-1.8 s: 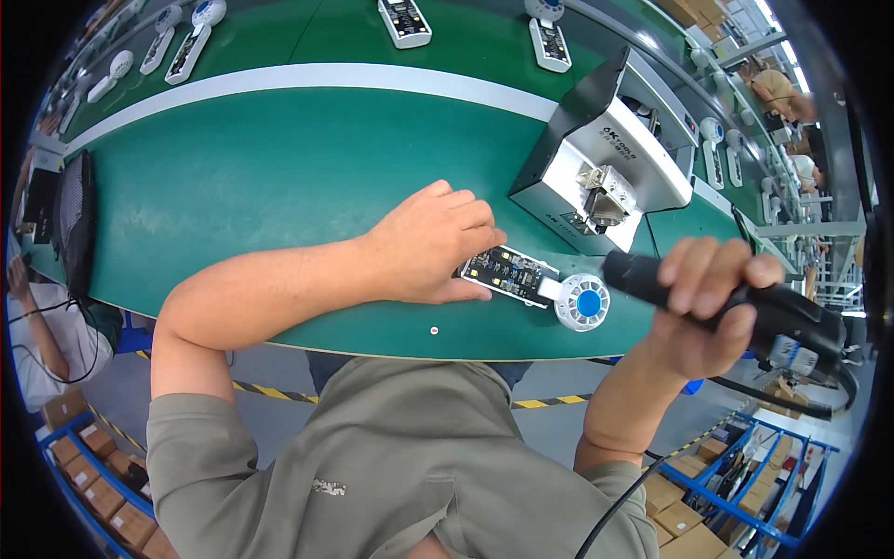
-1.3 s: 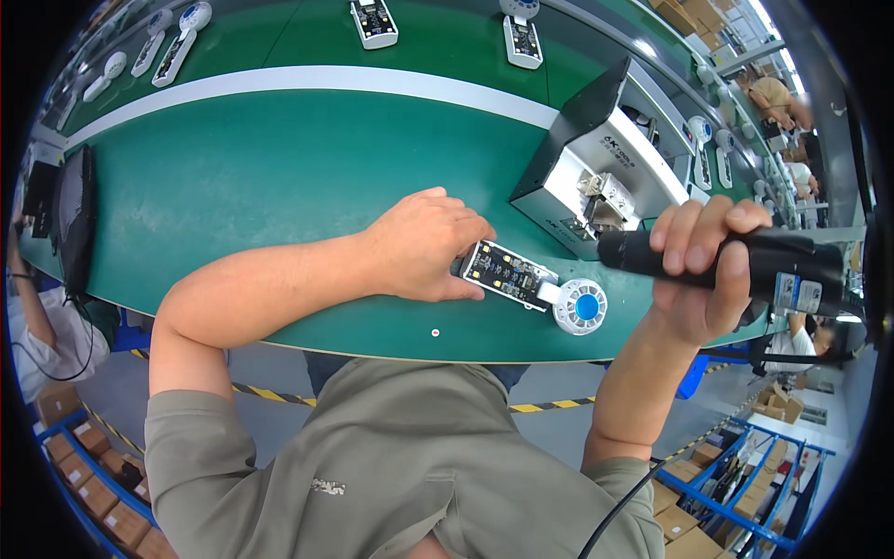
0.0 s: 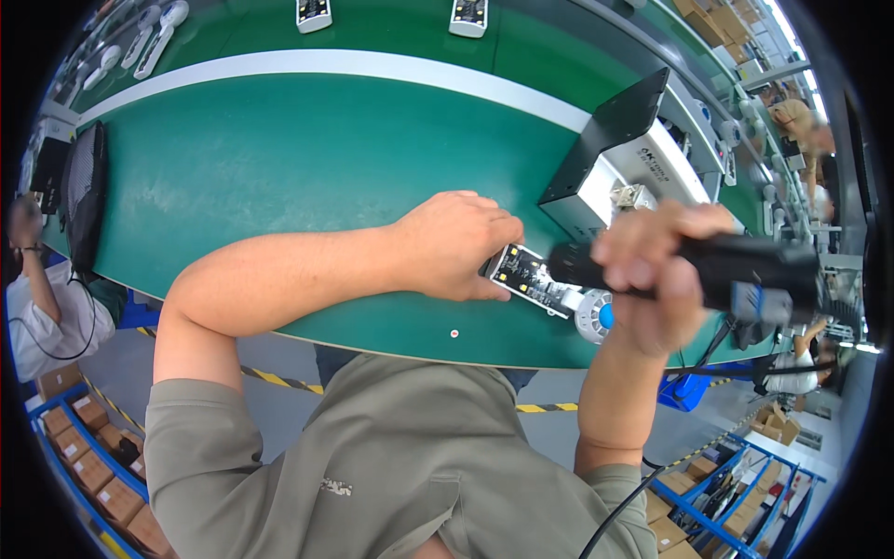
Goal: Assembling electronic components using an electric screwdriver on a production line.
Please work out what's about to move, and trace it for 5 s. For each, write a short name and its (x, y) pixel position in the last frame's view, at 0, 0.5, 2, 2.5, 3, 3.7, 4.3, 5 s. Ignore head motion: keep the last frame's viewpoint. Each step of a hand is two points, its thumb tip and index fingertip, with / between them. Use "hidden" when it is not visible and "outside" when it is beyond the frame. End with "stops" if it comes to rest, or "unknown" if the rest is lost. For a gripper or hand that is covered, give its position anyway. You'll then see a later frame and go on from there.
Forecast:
black electric screwdriver: (687, 271) (754, 305) (712, 381) (668, 324) (659, 323) (681, 379) (764, 348) (730, 298)
white handheld fan with exposed circuit board: (553, 289) (560, 296) (460, 269) (126, 59) (96, 82) stops
white handheld fan with exposed circuit board: outside outside outside outside outside (568, 21) (511, 250) (525, 273)
left hand: (494, 287)/(510, 246) (488, 286)/(503, 245) (433, 243)/(433, 199) (145, 64)/(137, 97) (184, 38)/(178, 32) (526, 37)/(542, 32) (450, 225)/(465, 185) (490, 281)/(505, 255)
right hand: (669, 263)/(677, 214) (758, 298)/(779, 257) (731, 399)/(745, 351) (661, 323)/(671, 285) (662, 321)/(669, 285) (685, 378)/(695, 342) (770, 353)/(790, 314) (717, 288)/(734, 231)

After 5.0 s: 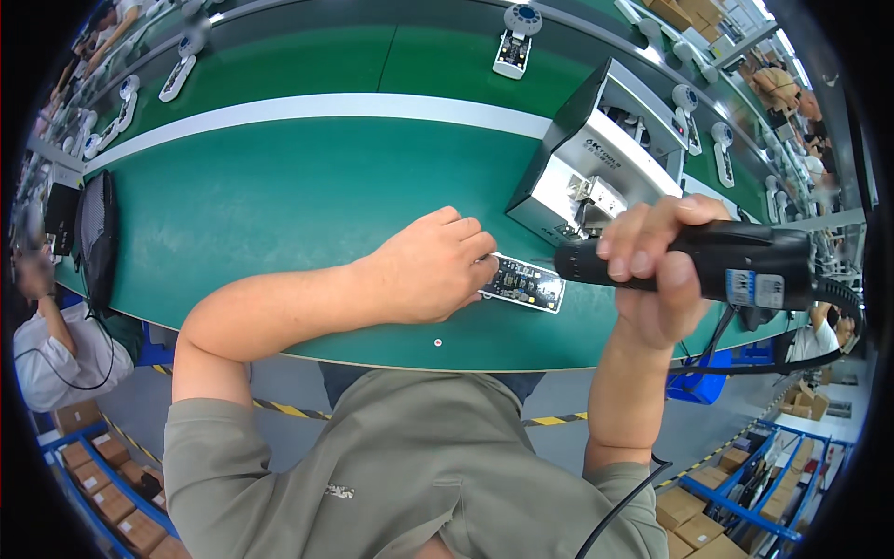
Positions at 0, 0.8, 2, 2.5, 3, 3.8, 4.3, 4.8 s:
black electric screwdriver: (689, 264) (641, 227) (731, 275) (723, 258) (700, 271) (704, 271) (730, 267) (719, 288)
white handheld fan with exposed circuit board: (492, 275) (498, 273) (504, 271) stops
right hand: (671, 257)/(680, 197) (572, 237)/(597, 188) (748, 276)/(761, 228) (718, 251)/(725, 203) (692, 269)/(699, 223) (689, 258)/(704, 231) (713, 255)/(737, 229) (716, 290)/(724, 245)

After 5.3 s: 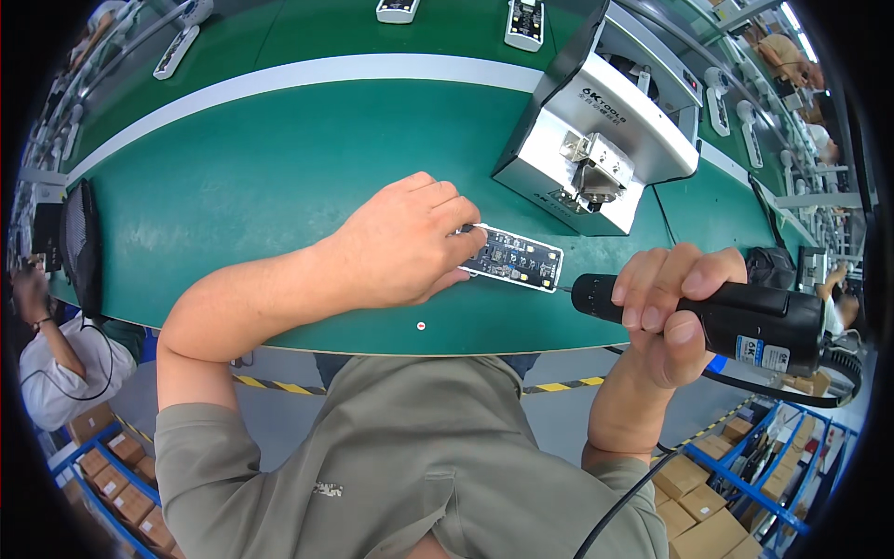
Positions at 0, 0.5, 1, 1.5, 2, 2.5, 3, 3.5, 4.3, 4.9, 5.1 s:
black electric screwdriver: (698, 314) (750, 296) (749, 250) (754, 283) (714, 341) (697, 333) (680, 326) (632, 297) (662, 307) (651, 287) (654, 283)
white handheld fan with exposed circuit board: (483, 252) (483, 250) (481, 248) (478, 250) (481, 265) (487, 275) (471, 254) (476, 252) (116, 106) (105, 110) (74, 133)
left hand: (454, 264)/(474, 236) (457, 265)/(473, 238) (460, 264)/(472, 236) (470, 267)/(478, 238) (489, 257)/(498, 249) (505, 268)/(504, 263) (459, 269)/(482, 233) (454, 264)/(476, 231) (185, 95)/(197, 65) (129, 117)/(125, 96) (126, 89)/(123, 66)
right hand: (673, 324)/(701, 267) (748, 297)/(765, 253) (744, 235)/(764, 177) (783, 295)/(811, 217) (759, 407)/(806, 300) unknown

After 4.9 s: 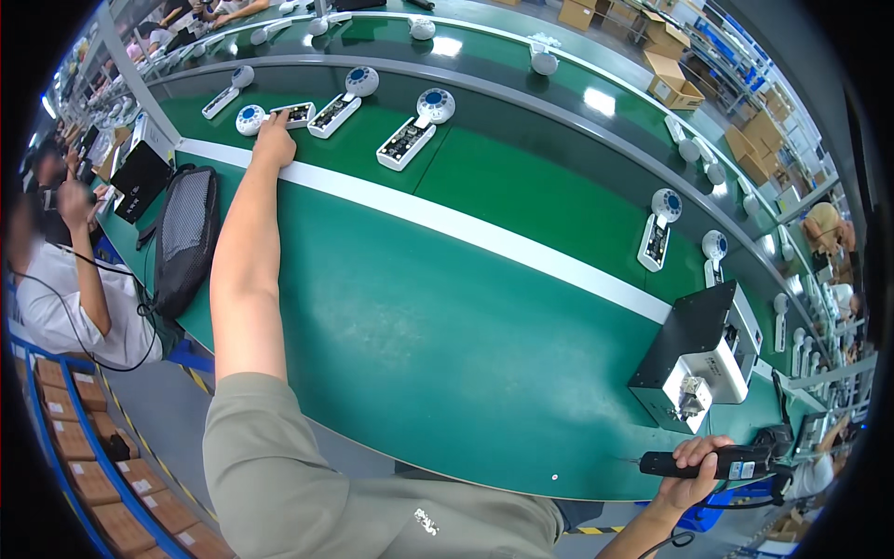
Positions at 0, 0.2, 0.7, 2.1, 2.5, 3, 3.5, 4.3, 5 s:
black electric screwdriver: (703, 463) (704, 461) (709, 466) (729, 446) (736, 448) (766, 442) (748, 469) (740, 465) (764, 446)
white handheld fan with exposed circuit board: (415, 129) (415, 129) (428, 154) (602, 437) (605, 434) (607, 437) (609, 436) stops
left hand: (280, 137)/(283, 111) (306, 114)/(313, 88) (437, 174)/(451, 161) (587, 443)/(605, 425) (589, 442)/(607, 426) stops
right hand: (715, 452)/(719, 436) (719, 449)/(723, 434) (707, 459)/(716, 437) (718, 446)/(729, 414) (722, 452)/(741, 422) (759, 440)/(780, 409) (744, 472)/(761, 441) (729, 466)/(743, 442) (757, 446)/(772, 419)

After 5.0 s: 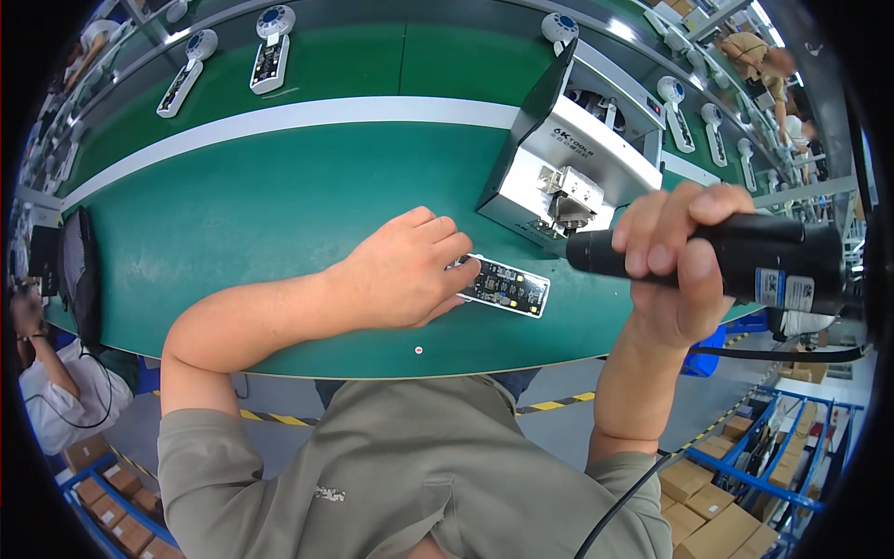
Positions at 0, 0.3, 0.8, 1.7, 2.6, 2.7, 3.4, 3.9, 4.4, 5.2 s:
black electric screwdriver: (705, 259) (681, 327) (667, 327) (701, 262) (606, 315) (605, 312) (633, 292) (655, 297) (719, 265) (694, 271)
white handheld fan with exposed circuit board: (476, 277) (473, 274) (480, 271) (469, 280) (418, 301) (390, 319) (191, 80) (179, 90) stops
white handheld fan with exposed circuit board: (560, 32) (560, 32) (560, 32) (560, 32) (560, 32) (560, 32) (560, 32) (309, 53) (494, 288) (509, 275)
left hand: (450, 289)/(465, 265) (451, 288)/(465, 263) (454, 287)/(470, 263) (457, 290)/(465, 267) (466, 287)/(463, 271) (463, 277)/(459, 265) (280, 59)/(286, 29) (356, 82)/(359, 72) (470, 292)/(480, 269) (485, 291)/(499, 265)
right hand: (689, 259)/(703, 206) (669, 338)/(690, 282) (647, 343)/(662, 300) (692, 268)/(701, 215) (551, 335)/(582, 288) (574, 332)/(599, 279) (631, 284)/(632, 251) (647, 303)/(652, 252) (699, 255)/(714, 216) (705, 287)/(712, 219)

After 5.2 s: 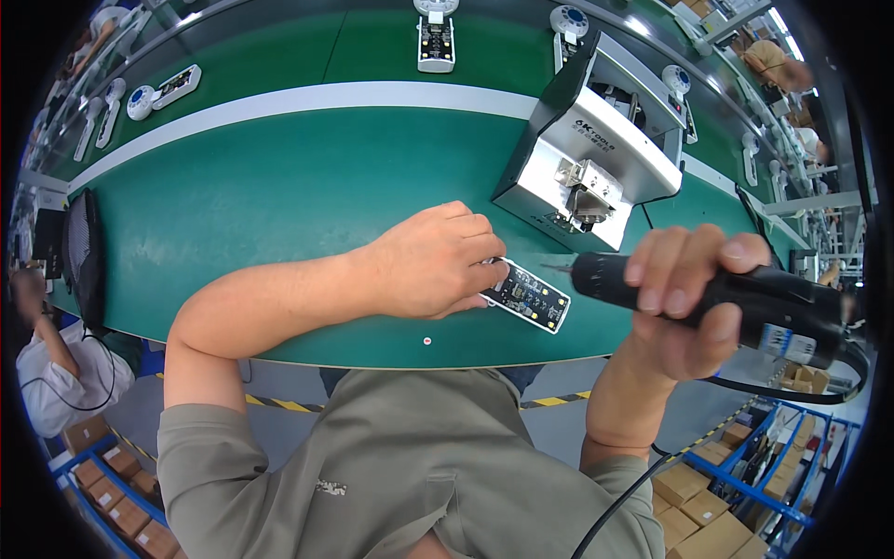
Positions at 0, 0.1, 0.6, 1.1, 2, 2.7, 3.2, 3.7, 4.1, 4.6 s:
black electric screwdriver: (708, 300) (681, 285) (666, 267) (668, 269) (717, 298) (703, 296) (748, 268) (693, 282) (665, 293) (656, 292)
white handheld fan with exposed circuit board: (503, 281) (503, 277) (501, 272) (497, 275) (498, 268) (504, 268) (508, 268) (499, 267) stops
right hand: (718, 321)/(735, 239) (688, 312)/(697, 232) (658, 282)/(662, 220) (670, 275)/(679, 229) (719, 304)/(726, 244) (701, 298)/(705, 267) (743, 263)/(762, 222) (697, 292)/(698, 230) (647, 318)/(665, 253) (631, 319)/(659, 255)

